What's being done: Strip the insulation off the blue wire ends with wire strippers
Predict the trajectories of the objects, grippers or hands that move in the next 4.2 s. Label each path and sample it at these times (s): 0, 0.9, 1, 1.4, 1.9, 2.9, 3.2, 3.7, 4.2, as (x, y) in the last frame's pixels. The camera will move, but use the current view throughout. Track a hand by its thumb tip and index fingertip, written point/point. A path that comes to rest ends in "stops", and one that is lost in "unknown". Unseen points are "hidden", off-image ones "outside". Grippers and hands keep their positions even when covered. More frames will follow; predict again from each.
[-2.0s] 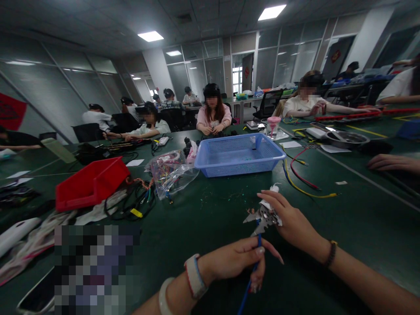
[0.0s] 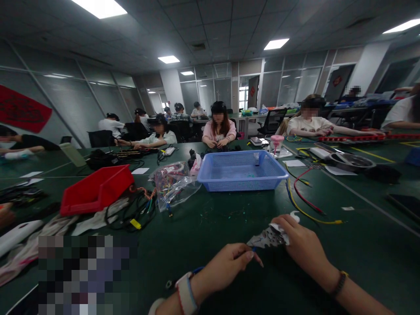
wire strippers with white-wrapped handles: (273, 235) (267, 229) (266, 229) (269, 234) (270, 236) stops
left hand: (255, 254)/(262, 265) (252, 249)/(257, 261) (251, 248)/(256, 264) (253, 254)/(256, 271) stops
right hand: (288, 233)/(273, 226) (286, 227)/(268, 219) (284, 226)/(267, 218) (283, 233)/(264, 218) (282, 237)/(264, 219) (283, 233)/(269, 223) (281, 233)/(268, 224) stops

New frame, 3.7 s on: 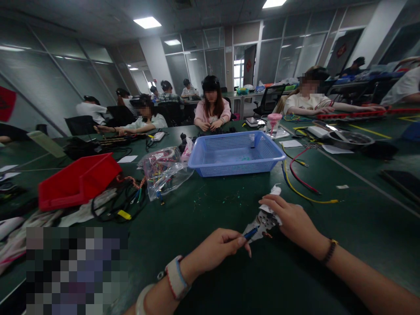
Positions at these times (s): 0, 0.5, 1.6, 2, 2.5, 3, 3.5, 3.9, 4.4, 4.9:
wire strippers with white-wrapped handles: (266, 218) (266, 220) (267, 219) (267, 220) (270, 217) (274, 207) (267, 217) (267, 219) (269, 215) (293, 194)
right hand: (278, 215)/(261, 203) (276, 217)/(260, 205) (278, 216)/(262, 205) (276, 215)/(263, 207) (281, 207)/(271, 203) (288, 205)/(273, 195) (280, 217)/(262, 203) (279, 214)/(268, 208) (279, 206)/(272, 202) (299, 193)/(294, 189)

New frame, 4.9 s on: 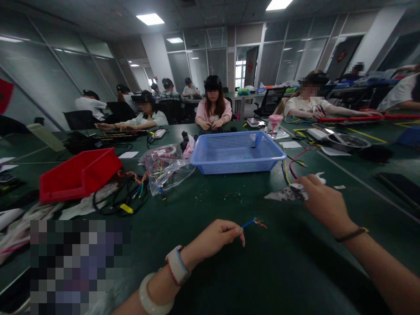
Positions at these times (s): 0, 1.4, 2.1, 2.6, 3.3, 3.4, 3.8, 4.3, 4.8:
blue wire: (244, 226) (245, 230) (248, 231) (248, 230) (248, 227) (242, 222) (242, 220) (229, 232) (233, 239)
wire strippers with white-wrapped handles: (291, 193) (258, 211) (261, 213) (262, 211) (279, 198) (287, 194) (279, 197) (277, 201) (275, 203)
left hand: (243, 230)/(245, 246) (252, 234)/(256, 240) (254, 237)/(257, 244) (252, 236)/(256, 243) (249, 232)/(254, 241) (245, 227)/(251, 236) (243, 224)/(249, 233) (236, 215)/(237, 217) (240, 222)/(240, 227)
right hand: (296, 192)/(292, 189) (274, 215)/(260, 193) (277, 208)/(268, 204) (278, 209)/(263, 197) (291, 196)/(283, 190) (298, 191)/(292, 184) (290, 198)/(281, 187) (285, 202)/(273, 191) (281, 204)/(270, 198)

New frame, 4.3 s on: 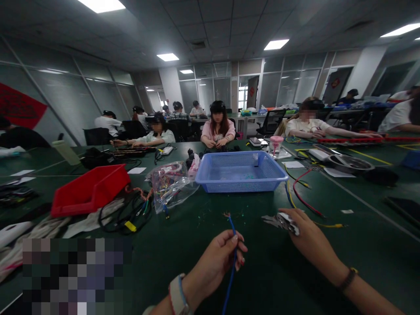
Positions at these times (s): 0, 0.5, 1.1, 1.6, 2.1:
blue wire: (234, 256) (239, 265) (236, 265) (236, 264) (233, 266)
wire strippers with white-wrapped handles: (284, 223) (281, 225) (300, 214) (300, 214) (279, 229)
left hand: (241, 237)/(242, 240) (246, 245)/(246, 251) (242, 241)/(243, 247) (242, 241)/(242, 246) (248, 248)/(241, 249)
right hand: (292, 225)/(279, 212) (288, 227)/(276, 219) (287, 216)/(285, 210) (287, 215)/(285, 209) (268, 234)/(261, 228)

